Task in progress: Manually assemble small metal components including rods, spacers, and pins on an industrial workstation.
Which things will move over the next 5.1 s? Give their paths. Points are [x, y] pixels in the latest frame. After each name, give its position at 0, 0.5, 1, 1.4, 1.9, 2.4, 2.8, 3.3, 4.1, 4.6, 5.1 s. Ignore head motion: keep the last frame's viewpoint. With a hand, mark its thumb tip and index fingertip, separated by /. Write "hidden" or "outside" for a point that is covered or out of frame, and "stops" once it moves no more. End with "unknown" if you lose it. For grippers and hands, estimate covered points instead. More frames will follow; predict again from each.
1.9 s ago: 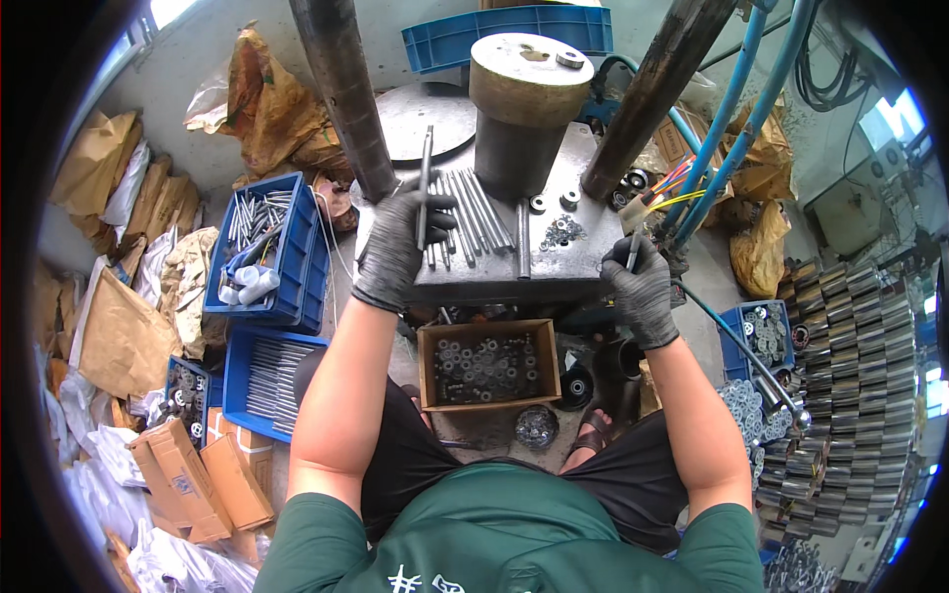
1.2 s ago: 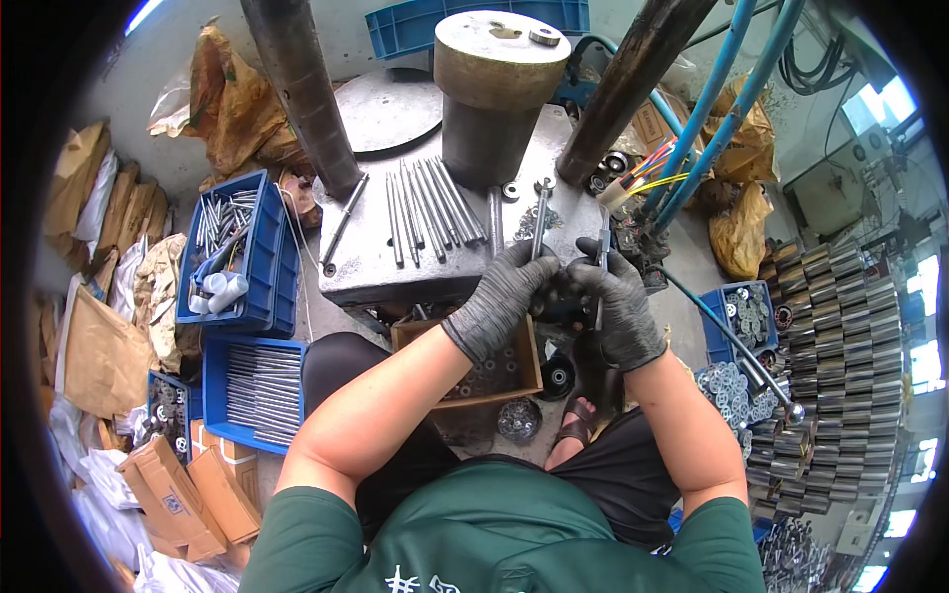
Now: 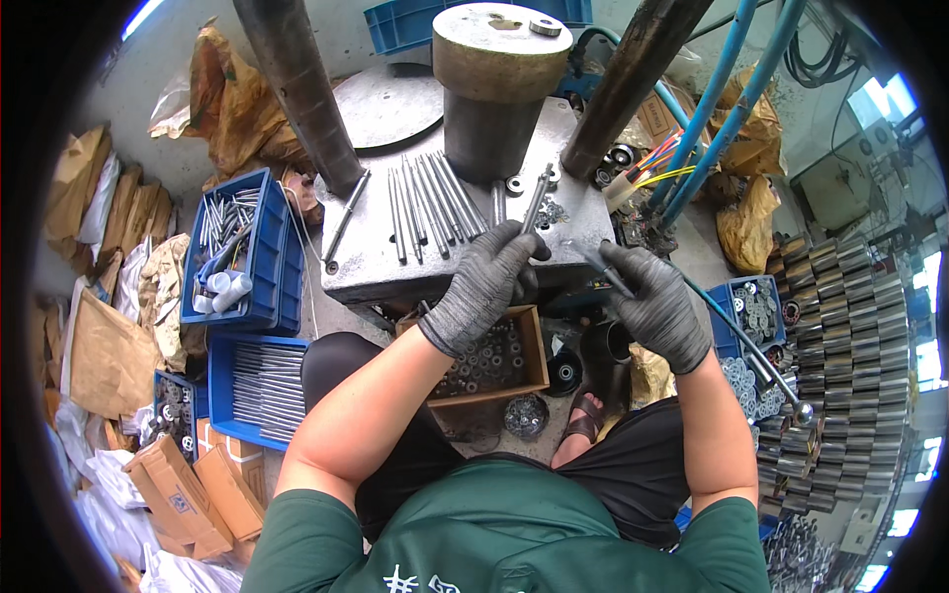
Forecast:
metal circlip pliers: [605, 270] [644, 262] [600, 298] [590, 302] [593, 294] [597, 261] [574, 236] [595, 218] [600, 245] [588, 257] [569, 265]
steel rod with stepped end: [532, 212] [561, 243] [577, 266] [570, 258] [544, 236] [511, 203] [500, 192] [499, 203] [524, 229] [489, 207] [490, 209]
left hand: [530, 241]/[538, 246] [539, 256]/[541, 242] [548, 266]/[564, 254] [529, 272]/[558, 254] [511, 239]/[543, 230] [506, 222]/[521, 192] [490, 222]/[516, 199] [497, 226]/[516, 212] [552, 261]/[548, 260] [515, 237]/[517, 238] [517, 239]/[512, 241]
right hand: [619, 289]/[607, 251] [644, 285]/[638, 247] [606, 325]/[593, 284] [590, 331]/[576, 287] [591, 331]/[570, 286] [602, 270]/[595, 246] [579, 242]/[575, 218] [584, 221]/[589, 215] [563, 262]/[569, 232] [587, 293]/[582, 239] [596, 273]/[580, 249]

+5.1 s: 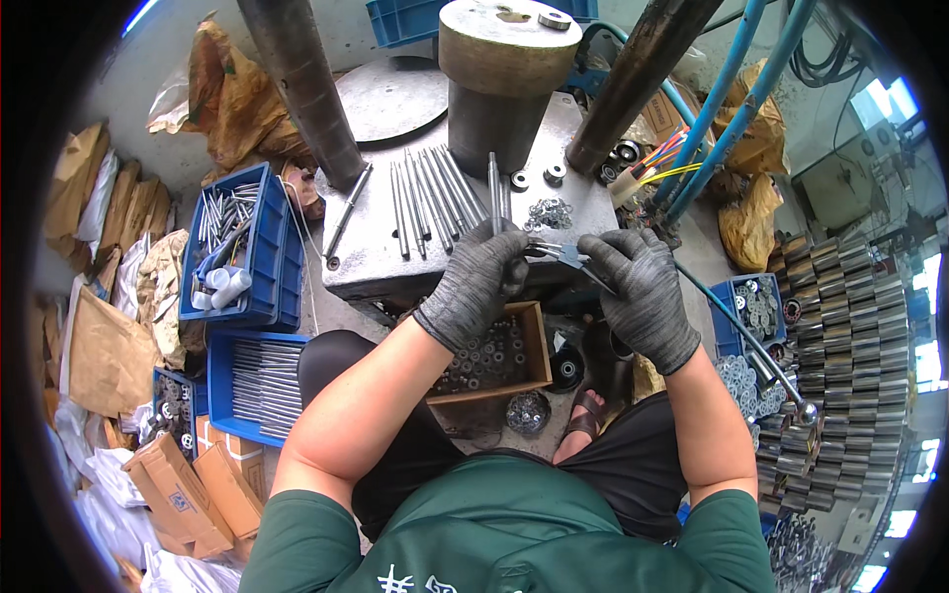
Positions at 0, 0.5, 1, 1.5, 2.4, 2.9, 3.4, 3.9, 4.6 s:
metal circlip pliers: [575, 262] [584, 263] [633, 251] [612, 286] [598, 291] [606, 245] [616, 231] [582, 221] [580, 212]
steel rod with stepped end: [495, 205] [511, 204] [551, 235] [569, 264] [535, 272] [365, 196] [356, 218] stops
steel rod with stepped end: [397, 212] [397, 212] [397, 212] [397, 212] [397, 212] [397, 212] [397, 212] [389, 207] [434, 188]
left hand: [523, 235]/[517, 237] [528, 237]/[529, 228] [532, 250]/[545, 226] [549, 265]/[562, 256] [533, 262]/[552, 263] [374, 220]/[380, 190] [390, 212]/[382, 190] [385, 216]/[379, 181] [434, 187]/[441, 168]
right hand: [602, 270]/[587, 246] [613, 276]/[594, 247] [632, 266]/[630, 230] [622, 311]/[607, 273] [603, 328]/[580, 281] [601, 283]/[593, 257] [603, 259]/[601, 239] [582, 230]/[579, 212] [586, 225]/[594, 214]

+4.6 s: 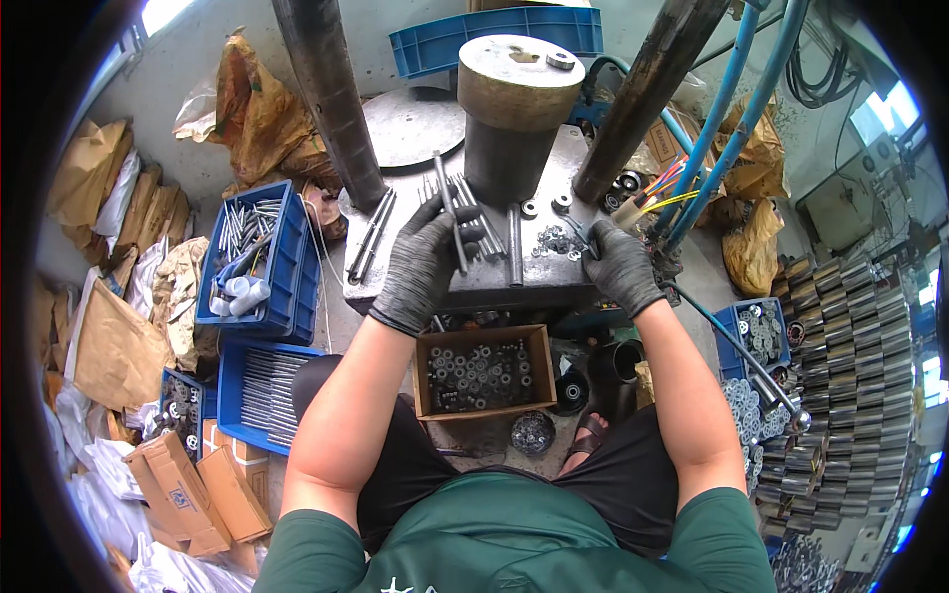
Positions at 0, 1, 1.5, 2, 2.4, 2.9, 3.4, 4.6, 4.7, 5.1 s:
metal circlip pliers: [584, 239] [603, 254] [596, 278] [577, 281] [577, 282] [593, 285] [624, 279] [589, 314] [588, 314] [578, 309]
steel rod with stepped end: [451, 212] [534, 240] [536, 251] [503, 237] [502, 236] [517, 234] [547, 256] [564, 277] [563, 277] [552, 266]
left hand: [450, 211]/[456, 194] [546, 271]/[544, 257] [559, 273]/[560, 270] [527, 260]/[523, 261] [528, 259]/[522, 260] [529, 258]/[534, 249] [531, 273]/[539, 248] [530, 292]/[552, 276] [527, 296]/[553, 276] [519, 274]/[553, 258]
right hand: [590, 251]/[597, 241] [574, 269]/[579, 231] [575, 286]/[574, 255] [604, 307]/[587, 261] [601, 302]/[587, 267] [605, 296]/[596, 264] [626, 299]/[619, 262] [595, 342]/[571, 299] [592, 341]/[570, 299] [580, 339]/[566, 291]

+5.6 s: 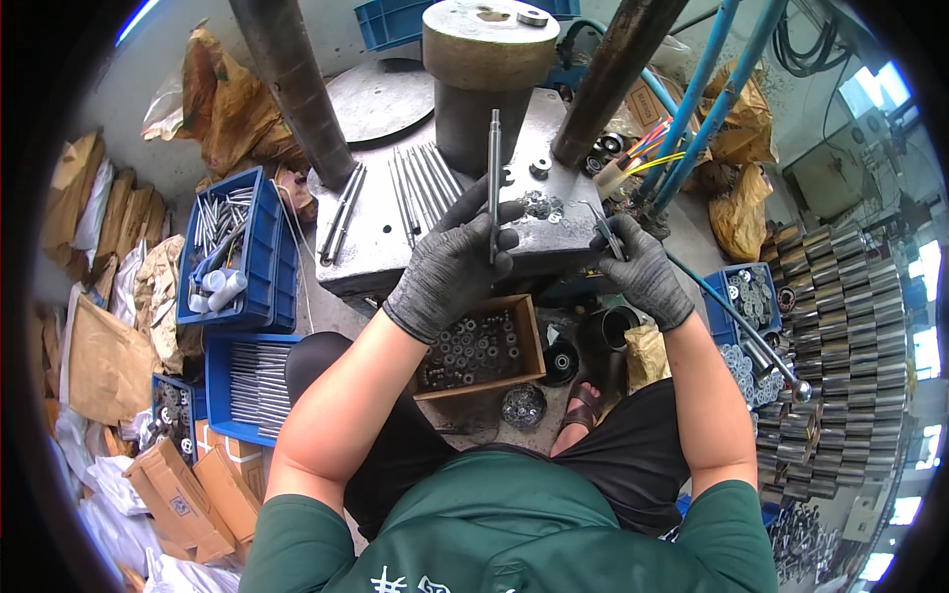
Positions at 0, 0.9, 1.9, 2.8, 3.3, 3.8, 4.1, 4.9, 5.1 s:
metal circlip pliers: [609, 237] [577, 238] [578, 250] [557, 258] [612, 232] [622, 250] [598, 272] [589, 281] [589, 281]
steel rod with stepped end: [494, 187] [481, 182] [528, 221] [482, 198] [511, 202] [532, 232] [551, 252] stops
left hand: [483, 212]/[495, 181] [483, 227]/[497, 197] [541, 261]/[540, 256] [504, 234]/[501, 234] [499, 228]/[508, 211] [509, 246]/[518, 220] [522, 257]/[536, 248] [533, 254]/[538, 272] [533, 253]/[529, 282]
right hand: [603, 262]/[599, 239] [595, 250]/[588, 228] [560, 273]/[557, 231] [593, 274]/[565, 240] [607, 253]/[607, 214] [621, 275]/[611, 235] [610, 301]/[588, 261] [601, 309]/[581, 268] [604, 310]/[580, 264]

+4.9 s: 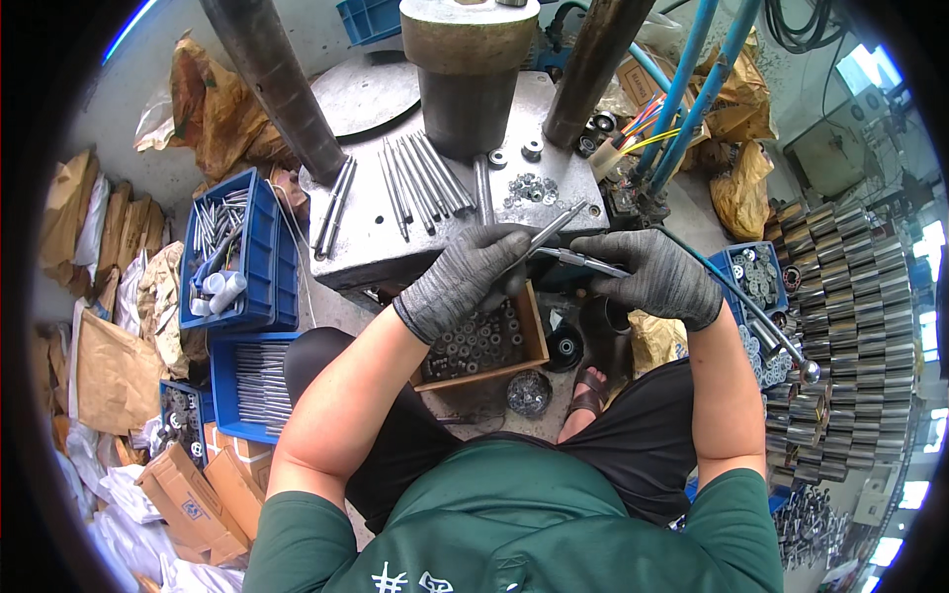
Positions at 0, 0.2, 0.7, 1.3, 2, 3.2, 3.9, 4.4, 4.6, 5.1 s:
metal circlip pliers: [586, 262] [586, 263] [589, 265] [603, 236] [589, 210] [576, 234] [602, 217] [592, 226] [596, 226] [571, 243]
steel rod with stepped end: [543, 237] [546, 238] [537, 239] [496, 237] [346, 200] [347, 210] stops
steel rod with stepped end: [393, 197] [393, 197] [393, 197] [393, 197] [393, 197] [381, 225] [355, 222] [513, 219] [523, 214] [479, 199]
left hand: [526, 237]/[533, 256] [526, 236]/[524, 266] [520, 232]/[528, 266] [483, 226]/[501, 223] [357, 220]/[361, 195] [401, 265]/[396, 249] [371, 200]/[366, 192] [535, 245]/[531, 243] [541, 240]/[541, 245] [509, 218]/[506, 221]
right hand: [599, 291]/[576, 249] [602, 292]/[576, 245] [598, 291]/[577, 245] [615, 278]/[587, 237] [600, 244]/[582, 203] [576, 238]/[571, 224] [583, 229]/[589, 218] [559, 247]/[562, 221] [563, 251]/[566, 218] [604, 271]/[581, 220]

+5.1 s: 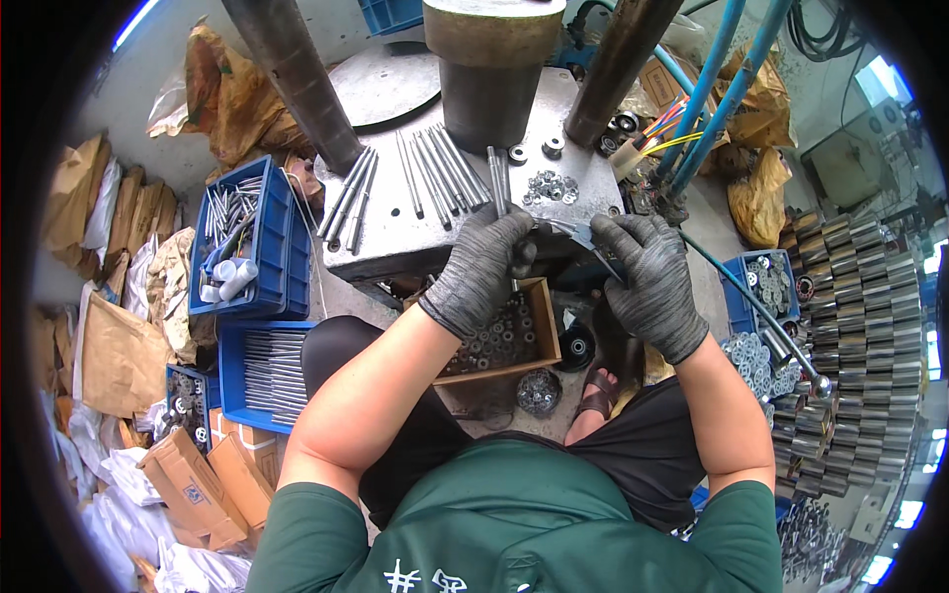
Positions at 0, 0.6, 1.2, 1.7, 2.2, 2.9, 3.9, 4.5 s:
metal circlip pliers: [590, 245] [587, 249] [635, 236] [601, 269] [594, 266] [577, 265] [591, 188] [601, 151]
steel rod with stepped end: [498, 196] [508, 196] [548, 223] [574, 237] [566, 236] [564, 220] [503, 198] [496, 173]
left hand: [527, 216]/[525, 218] [532, 226]/[527, 228] [529, 234]/[535, 212] [546, 251]/[557, 231] [536, 239]/[554, 230] [518, 236]/[551, 215] [482, 206]/[519, 193] [504, 216]/[512, 182]
right hand: [622, 274]/[601, 222] [613, 267]/[594, 231] [639, 255]/[631, 216] [611, 296]/[598, 255] [604, 295]/[585, 254] [583, 288]/[565, 240] [591, 203]/[592, 183] [591, 168]/[596, 155]

